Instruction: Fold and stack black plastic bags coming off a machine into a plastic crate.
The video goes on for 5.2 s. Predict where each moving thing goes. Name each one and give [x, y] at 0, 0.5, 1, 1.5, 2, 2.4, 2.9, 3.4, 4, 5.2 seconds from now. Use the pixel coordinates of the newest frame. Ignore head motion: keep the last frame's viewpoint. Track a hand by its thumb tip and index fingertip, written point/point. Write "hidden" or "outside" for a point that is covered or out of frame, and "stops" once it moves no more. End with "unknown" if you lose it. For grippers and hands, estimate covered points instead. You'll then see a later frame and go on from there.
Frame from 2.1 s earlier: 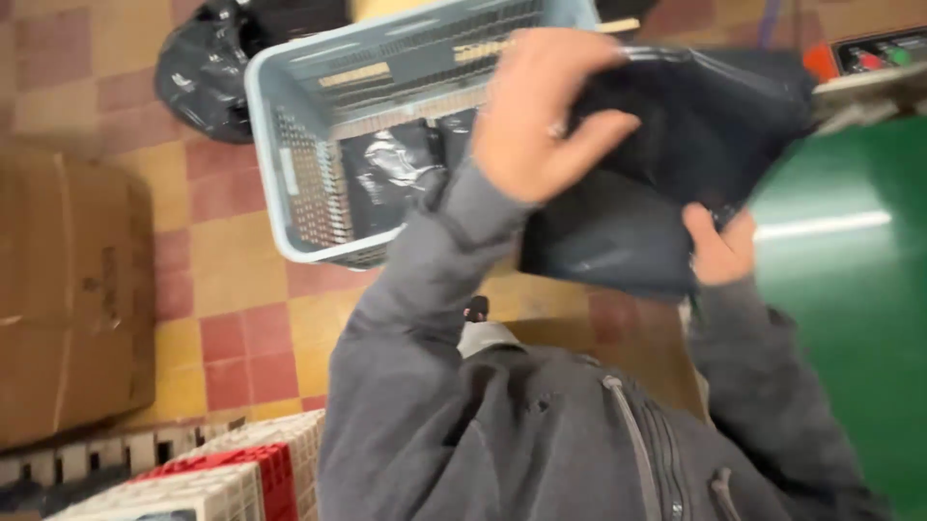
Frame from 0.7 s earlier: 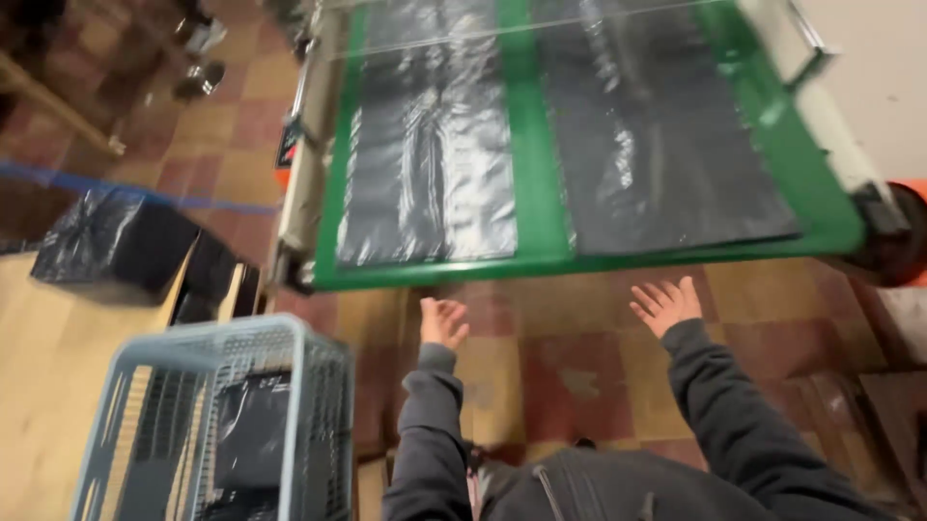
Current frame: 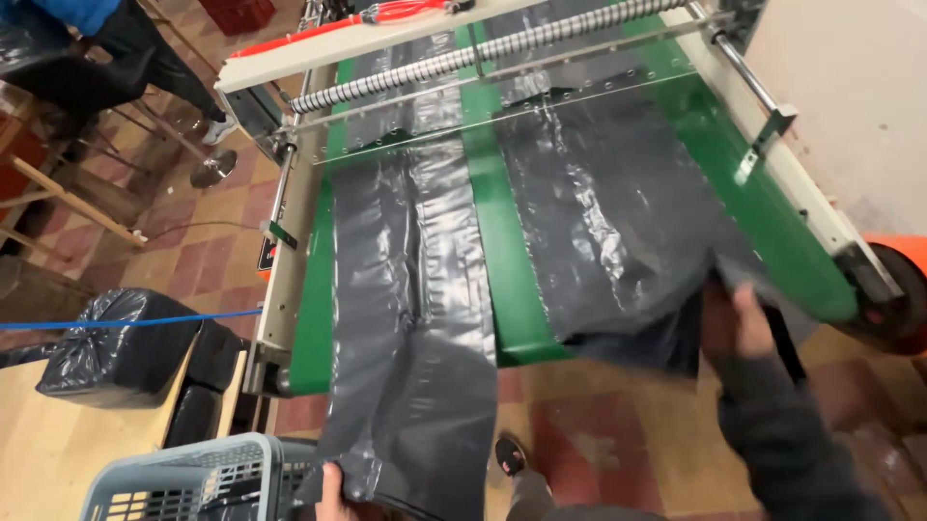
narrow black plastic bag stack: [413, 318] [413, 192] [417, 212] [431, 219] [451, 240] [437, 230] [439, 235] [442, 263] [443, 283] [426, 319]
wide black plastic bag stack: [637, 232] [632, 192] [632, 192] [632, 192] [632, 192] [632, 192] [632, 192] [632, 192] [632, 192] [611, 223]
left hand: [330, 471]/[341, 445] [339, 111]/[358, 109] [351, 295]/[350, 304] [379, 334]/[372, 331] [377, 330]/[361, 316] [394, 262]/[371, 246] [429, 211]/[422, 199] [330, 235]/[366, 239] [414, 277]/[387, 251] [437, 277]/[424, 271]
right hand: [729, 288]/[701, 266] [484, 253]/[489, 251] [508, 256]/[518, 257] [517, 246]/[519, 243] [538, 269]/[553, 265] [482, 196]/[493, 173] [464, 161]/[465, 141] [495, 236]/[477, 226] [444, 242]/[444, 209] [700, 221]/[706, 196]

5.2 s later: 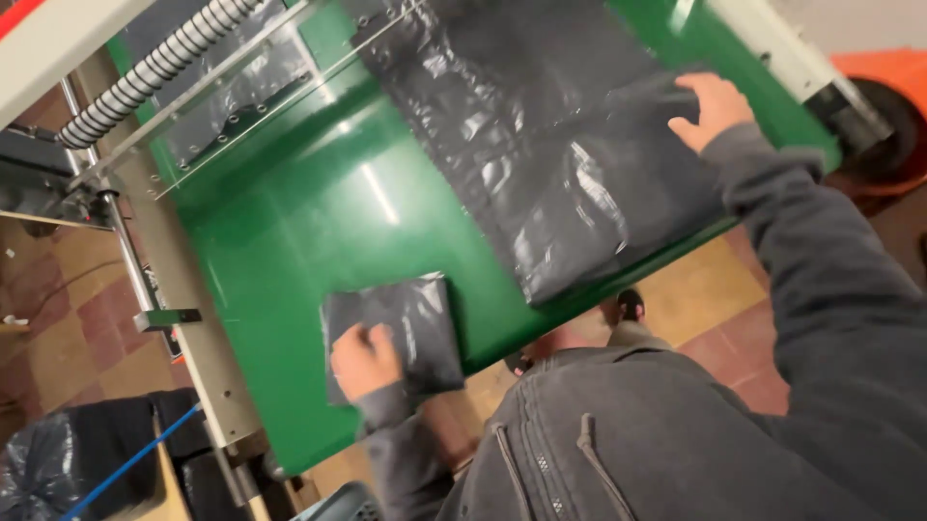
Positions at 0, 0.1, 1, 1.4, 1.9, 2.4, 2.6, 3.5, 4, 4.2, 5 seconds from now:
wide black plastic bag stack: [558, 137] [553, 133] [562, 102] [502, 63] [507, 113] [524, 128] [538, 121] [573, 207] [577, 204] [575, 200] [629, 182]
left hand: [383, 332]/[366, 329] [466, 291]/[447, 282] [467, 225]/[460, 213] [459, 197]/[460, 197] [465, 252]/[441, 257] [522, 111]/[503, 90] [414, 157]/[445, 128] [557, 207]/[510, 184] [549, 307]/[544, 306] [550, 308]/[544, 301] [551, 213]/[535, 228]
right hand: [672, 127]/[673, 87] [688, 106]/[695, 53] [641, 5]/outside outside outside [507, 10]/outside [540, 12]/[527, 0] [563, 187]/[551, 139] [595, 324]/[552, 271] [586, 321]/[556, 269] [699, 205]/[680, 192]

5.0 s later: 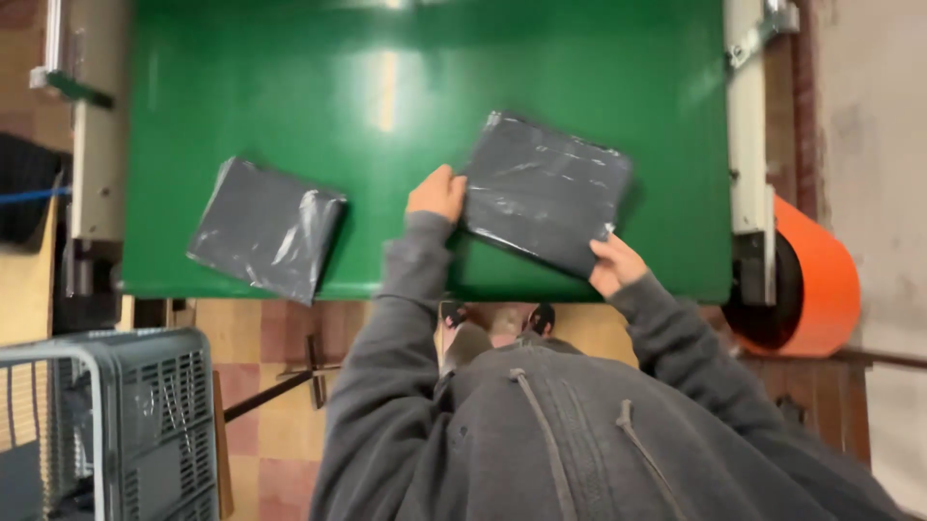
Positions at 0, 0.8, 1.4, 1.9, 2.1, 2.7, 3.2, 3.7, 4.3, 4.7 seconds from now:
narrow black plastic bag stack: [268, 229] [274, 198] [134, 486] [111, 479] [44, 487] stops
wide black plastic bag stack: [547, 192] [318, 254] [128, 507] [105, 481] [44, 487] stops
wide black plastic bag stack: hidden hidden hidden [571, 249] [571, 249] [508, 259] [561, 266] [581, 146] [570, 135] [569, 142]
left hand: [466, 183]/[449, 191] [280, 227]/[251, 224] [96, 488]/[58, 464] [75, 466]/[61, 464] [51, 431]/[32, 432] [366, 460]/[374, 450] outside [447, 30]/[440, 38] [434, 45]/[401, 17] [501, 99]/[523, 70]
right hand: [586, 241]/[582, 223] [374, 264]/[393, 254] [254, 432]/[252, 418] [512, 344]/[495, 329] [585, 375]/[575, 326] [538, 445]/[547, 433] [777, 470]/[792, 460] [709, 40]/[736, 25] outside outside

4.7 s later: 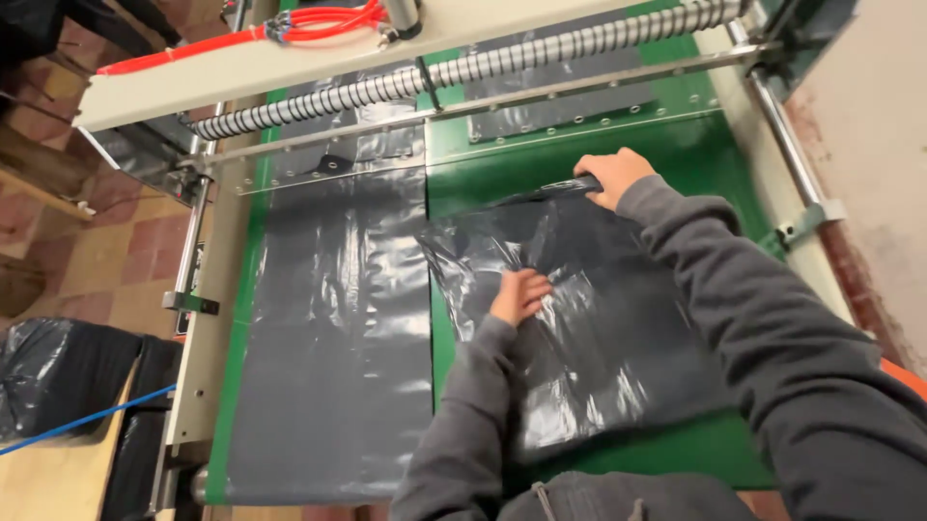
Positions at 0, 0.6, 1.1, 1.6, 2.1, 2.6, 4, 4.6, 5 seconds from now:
narrow black plastic bag stack: [333, 333] [333, 333] [333, 333] [333, 333] [333, 333] [333, 333] [348, 316] [358, 319] [354, 343]
wide black plastic bag stack: [579, 318] [588, 333] [600, 339] [603, 337] [626, 357] [625, 342] stops
left hand: [521, 296]/[536, 269] [457, 330]/[449, 322] [573, 336]/[531, 305] [546, 455]/[530, 415] [544, 334]/[576, 375] [483, 465]/[473, 444] [242, 310]/[233, 291] [255, 294]/[231, 277] [222, 289]/[277, 292]
right hand: [590, 201]/[587, 181] [704, 378]/[701, 359] [589, 316]/[595, 281] [608, 393]/[600, 340] [662, 403]/[656, 403] [674, 500]/[670, 500] [382, 215]/[381, 209] [372, 209]/[379, 190] [370, 359]/[363, 353]

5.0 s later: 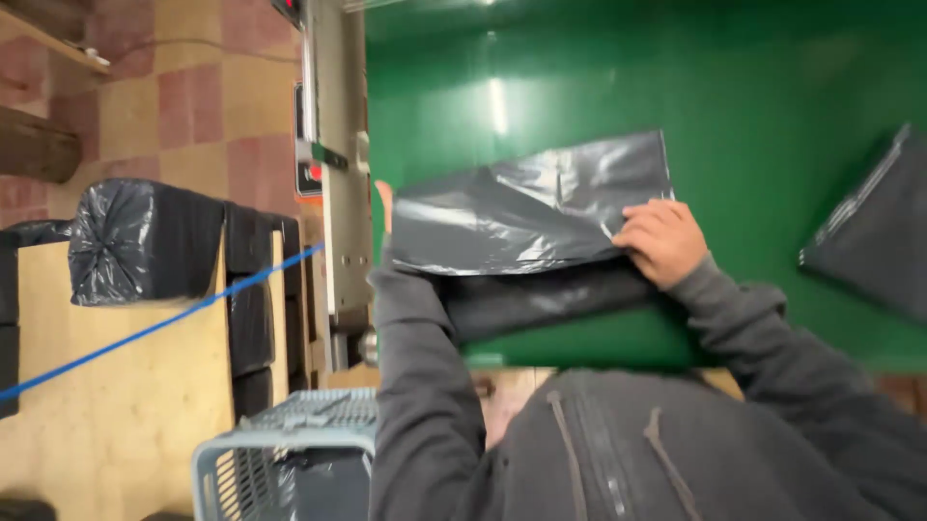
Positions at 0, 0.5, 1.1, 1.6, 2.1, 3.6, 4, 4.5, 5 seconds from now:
narrow black plastic bag stack: [533, 232] [549, 236] [588, 229] [645, 264] outside outside outside outside outside
wide black plastic bag stack: [876, 224] [876, 224] [876, 224] [876, 224] [874, 220] outside outside outside outside
narrow black plastic bag stack: hidden hidden hidden hidden hidden hidden hidden [534, 157] [495, 250]
wide black plastic bag stack: hidden hidden hidden hidden hidden hidden hidden [742, 203] [838, 240]
left hand: [390, 175]/[435, 178] [487, 346]/[471, 321] [491, 202]/[510, 225] [667, 282]/[647, 275] [862, 196]/[819, 197] outside outside outside [514, 391]/[527, 365]
right hand: [622, 245]/[615, 239] [639, 277]/[629, 265] [648, 268]/[635, 271] [651, 281]/[641, 270] outside outside/[372, 518] outside [663, 405]/[645, 398] [878, 361]/[854, 359]

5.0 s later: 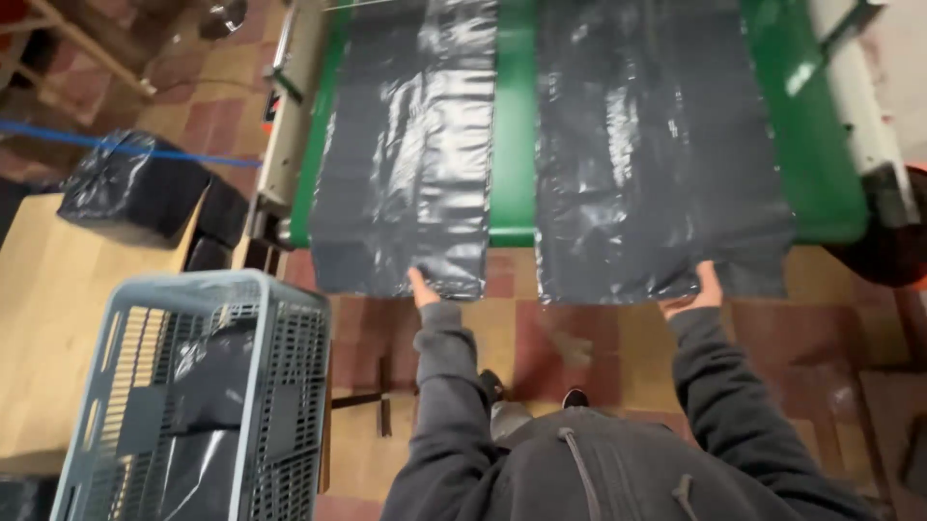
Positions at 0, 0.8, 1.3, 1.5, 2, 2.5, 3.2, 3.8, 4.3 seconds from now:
narrow black plastic bag stack: [408, 145] [411, 92] [463, 80] [459, 81] [463, 72] [465, 55] [449, 21] [451, 27] [444, 76]
wide black plastic bag stack: [655, 145] [691, 72] [745, 130] stops
left hand: [410, 266]/[427, 253] [412, 30]/[408, 61] [380, 134]/[358, 141] [381, 172]/[376, 181] [376, 187]/[371, 194] [381, 166]/[370, 167] [450, 53]/[437, 28] [368, 54]/[420, 52] [433, 98]/[419, 74]
right hand: [707, 260]/[689, 258] [662, 61]/[660, 31] [546, 136]/[558, 142] [546, 140]/[550, 145] [557, 161]/[563, 150] [573, 85]/[574, 89] outside outside [445, 81]/[450, 59]

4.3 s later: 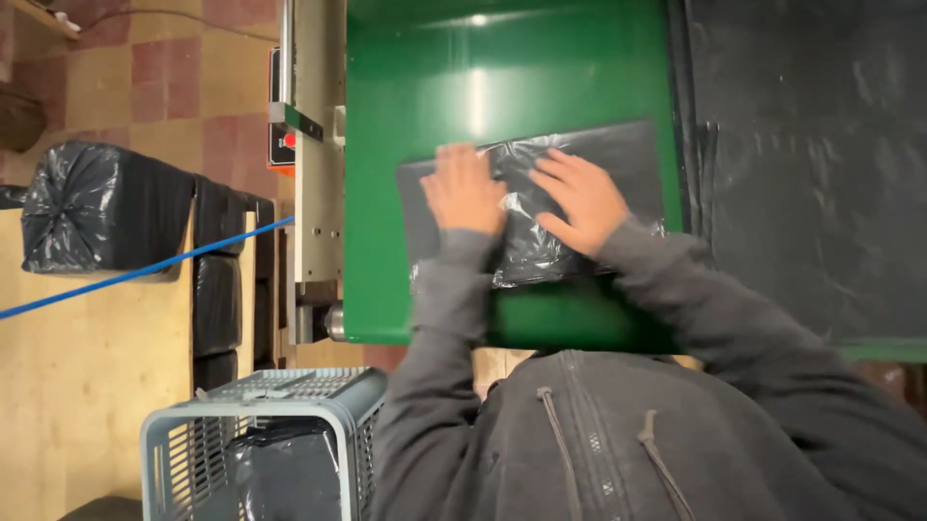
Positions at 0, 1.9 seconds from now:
narrow black plastic bag stack: [533, 210] [511, 274]
wide black plastic bag stack: [814, 166] [702, 104]
left hand: [488, 180]/[468, 150] [652, 328]/[620, 319]
right hand: [536, 220]/[536, 179] [868, 34]/[853, 46]

